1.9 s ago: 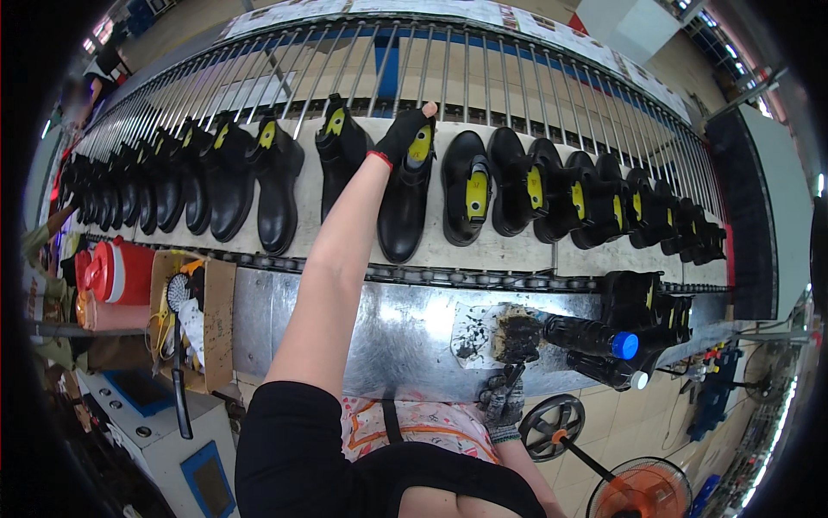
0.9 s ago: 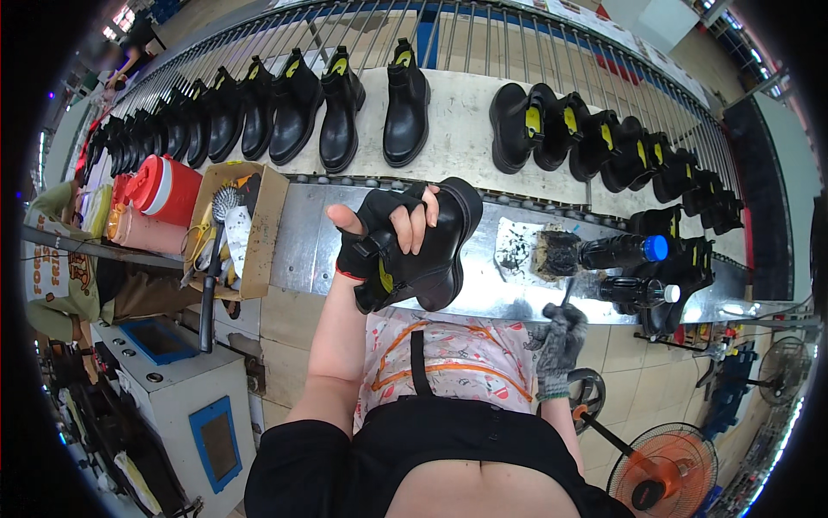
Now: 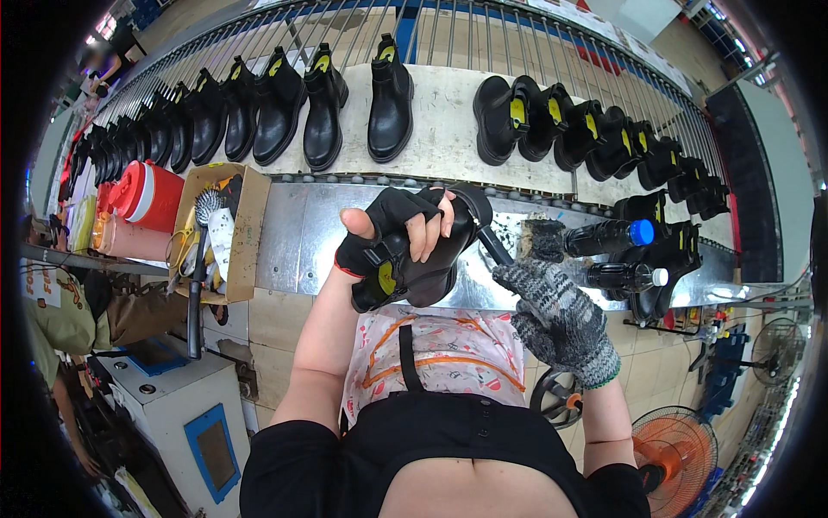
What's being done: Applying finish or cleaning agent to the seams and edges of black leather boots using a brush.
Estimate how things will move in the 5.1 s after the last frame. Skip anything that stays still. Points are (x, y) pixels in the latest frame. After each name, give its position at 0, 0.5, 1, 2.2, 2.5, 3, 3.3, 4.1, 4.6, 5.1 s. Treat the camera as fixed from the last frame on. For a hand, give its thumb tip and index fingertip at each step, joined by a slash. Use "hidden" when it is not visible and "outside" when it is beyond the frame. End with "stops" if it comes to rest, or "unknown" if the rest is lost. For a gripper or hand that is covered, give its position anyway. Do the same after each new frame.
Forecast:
black leather ankle boot: (424, 253) (425, 254) (399, 233) (377, 211) (397, 204) (403, 207) (403, 216) (434, 263) (439, 264) (445, 259)
syringe-style applicator brush: (502, 256) (510, 259) (467, 239) (457, 271) (480, 277) (496, 278) (503, 272) (498, 284) (500, 305) (520, 326)
left hand: (326, 218)/(406, 257) (331, 221)/(409, 259) (291, 184)/(367, 220) (280, 152)/(335, 169) (312, 126)/(360, 140) (362, 141)/(343, 121) (369, 169)/(332, 150) (417, 302)/(394, 261) (433, 310)/(428, 279) (437, 284)/(438, 265)
right hand: (525, 315)/(506, 272) (529, 318)/(520, 280) (490, 293)/(478, 263) (488, 286)/(467, 282) (532, 266)/(482, 274) (554, 265)/(504, 273) (558, 262)/(509, 267) (511, 283)/(495, 282) (514, 317)/(501, 304) (542, 353)/(523, 340)

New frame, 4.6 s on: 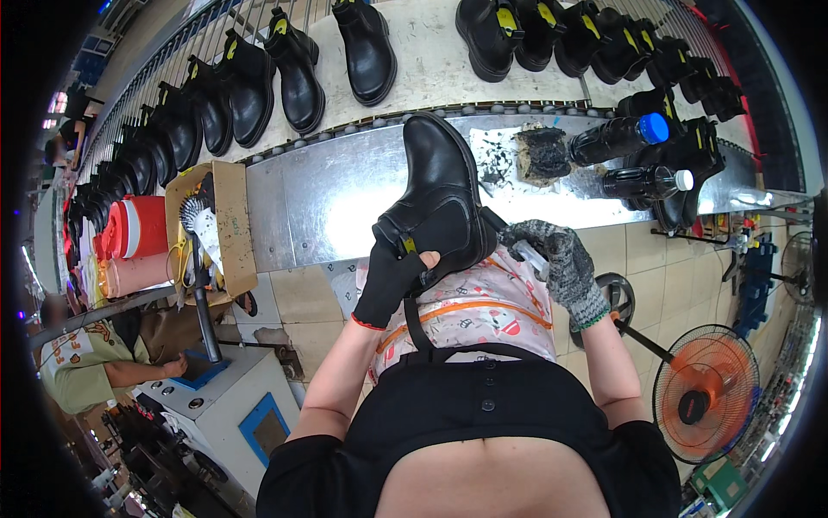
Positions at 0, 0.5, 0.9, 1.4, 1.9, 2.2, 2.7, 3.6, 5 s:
black leather ankle boot: (437, 201) (443, 194) (438, 176) (437, 98) (437, 38) (437, 35) (450, 56) (415, 172) (450, 74)
syringe-style applicator brush: (510, 236) (534, 259) (533, 264) (547, 203) (539, 207) (538, 208) (544, 218) (544, 209) (552, 206)
left hand: (435, 255)/(424, 221) (430, 226)/(430, 203) (407, 203)/(424, 195) (408, 105)/(422, 104) (423, 32)/(431, 37) (428, 28)/(432, 31) (421, 54)/(432, 58) (399, 196)/(412, 186) (435, 76)/(433, 62)
right hand: (527, 248)/(511, 235) (563, 289)/(540, 274) (562, 309)/(541, 280) (533, 215)/(537, 201) (531, 216)/(530, 206) (531, 220)/(532, 205) (530, 228)/(538, 209) (547, 259)/(547, 227) (539, 215)/(542, 211)

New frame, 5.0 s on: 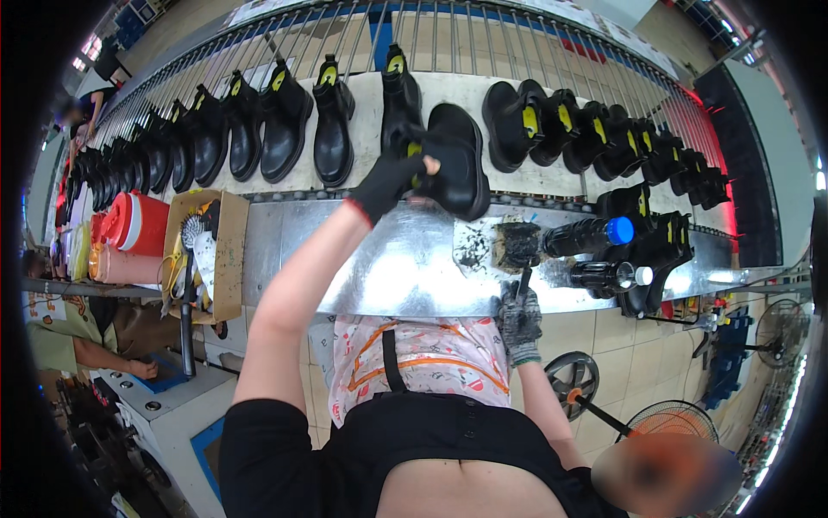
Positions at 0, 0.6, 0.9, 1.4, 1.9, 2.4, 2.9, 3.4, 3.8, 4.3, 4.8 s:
black leather ankle boot: (446, 162) (465, 111) stops
black leather ankle boot: (401, 101) (401, 101) (406, 116) (374, 106) (347, 248) (363, 275) (372, 284) (372, 285) (350, 274) (313, 245) (317, 234)
syringe-style applicator brush: (523, 286) (521, 302) (517, 315) (518, 298) (525, 293) (512, 289) (455, 281) (447, 282) (429, 269) (389, 266) (407, 283)
left hand: (433, 163)/(433, 147) (431, 43)/(411, 29) (404, 63)/(408, 74) (328, 70)/(351, 88) (286, 242)/(335, 223) (280, 316)/(346, 289) (290, 336)/(351, 300) (289, 339)/(351, 304) (258, 297)/(326, 279) (222, 230)/(275, 223) (233, 193)/(274, 198)
right hand: (509, 294)/(512, 290) (503, 303)/(510, 297) (500, 314)/(506, 305) (506, 304)/(506, 297) (516, 304)/(534, 285) (517, 306)/(517, 294) (479, 340)/(461, 305) (468, 343)/(451, 302) (452, 346)/(436, 298) (415, 300)/(397, 287) (428, 290)/(415, 290)

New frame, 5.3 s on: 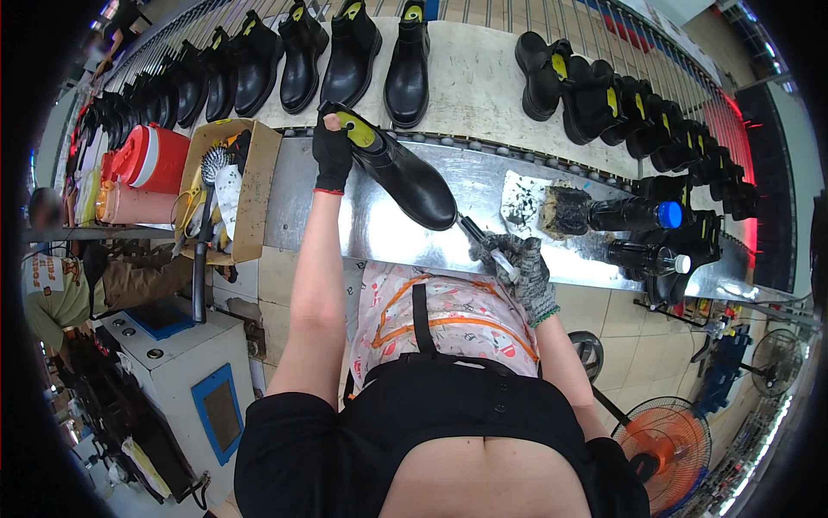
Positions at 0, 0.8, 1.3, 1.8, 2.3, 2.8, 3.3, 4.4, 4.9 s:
black leather ankle boot: (395, 168) (434, 211) (443, 218) (443, 219) (458, 215) (454, 204) (481, 170) (531, 73) (531, 73)
black leather ankle boot: (408, 69) (408, 69) (408, 69) (408, 69) (408, 69) (408, 69) (408, 69) (423, 70) (456, 183)
syringe-style applicator brush: (485, 245) (512, 229) (496, 239) (509, 263) (528, 298) (517, 296) (554, 266) (550, 247) (554, 268)
left hand: (329, 110)/(346, 106) (420, 222)/(363, 200) (424, 258)/(389, 227) (429, 283)/(414, 250) (454, 265)/(435, 240) (431, 246)/(441, 228) (449, 197)/(458, 181) (428, 67)/(406, 38) (441, 223)/(422, 187)
right hand: (538, 238)/(490, 238) (519, 235)/(509, 227) (505, 250)/(493, 241) (541, 249)/(517, 246) (544, 328)/(531, 315) (528, 328)/(519, 315) (547, 274)/(547, 261) (540, 261)/(540, 251) (544, 282)/(539, 279)

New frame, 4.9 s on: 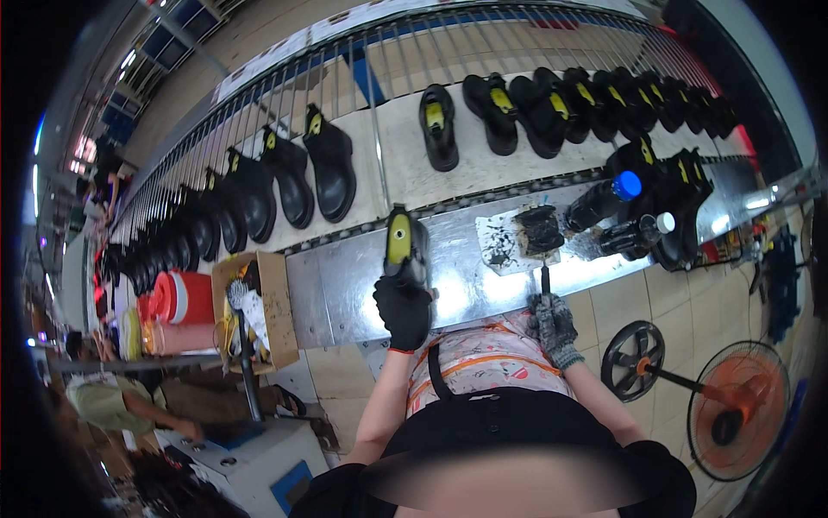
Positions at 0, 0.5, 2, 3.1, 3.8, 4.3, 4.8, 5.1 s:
black leather ankle boot: (406, 259) (406, 283) (405, 282) (377, 263) (403, 243) (403, 252) (417, 280) (430, 284)
syringe-style applicator brush: (545, 285) (547, 283) (476, 254) (459, 292) (500, 288) (510, 277) stops
left hand: (422, 292)/(394, 269) (379, 193)/(410, 223) (361, 232)/(399, 283) (302, 222)/(332, 248) (338, 201)/(353, 197) (346, 219)/(335, 215) (401, 286)/(357, 286) (420, 309)/(375, 295)
right hand: (540, 302)/(536, 301) (542, 299)/(563, 272) (514, 295)/(485, 267) (482, 295)/(472, 299) (542, 259)/(502, 282) (551, 255)/(513, 273) (538, 255)/(509, 271) (527, 274)/(509, 277)

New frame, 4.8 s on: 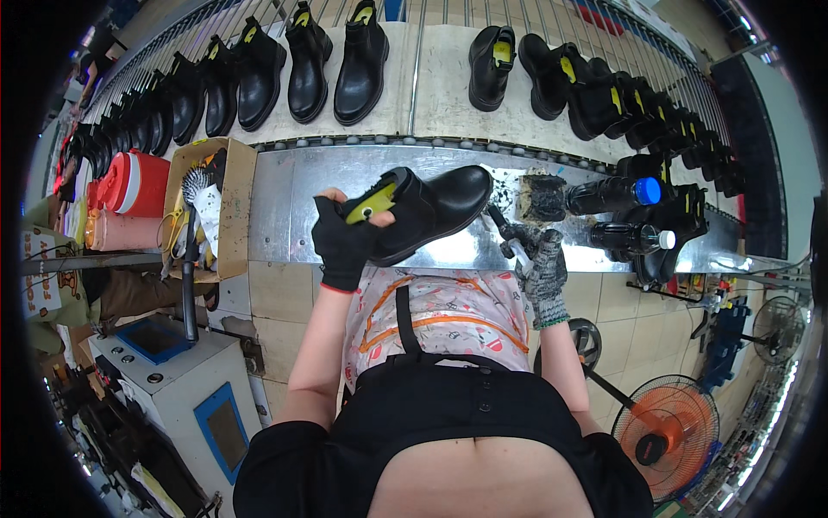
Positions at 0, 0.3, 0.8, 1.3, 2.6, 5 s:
black leather ankle boot: (490, 67) (490, 67) (490, 67) (490, 67) (490, 67) (521, 69)
black leather ankle boot: (417, 211) (432, 219) (444, 223) (453, 221) (461, 56) (451, 40)
black leather ankle boot: (642, 167) (642, 167) (642, 167) (642, 167) (642, 167) (352, 204)
syringe-style applicator brush: (508, 234) (508, 239) (502, 259) (522, 286) (501, 234) (512, 236)
left hand: (394, 213)/(341, 199) (409, 244)/(362, 215) (422, 266)/(417, 231) (441, 256)/(435, 224) (468, 49)/(443, 35) (324, 111)/(316, 105)
right hand: (549, 227)/(509, 233) (530, 242)/(510, 239) (516, 271)/(504, 260) (535, 300)/(522, 292) (500, 262)/(496, 253) (522, 89)/(569, 88)

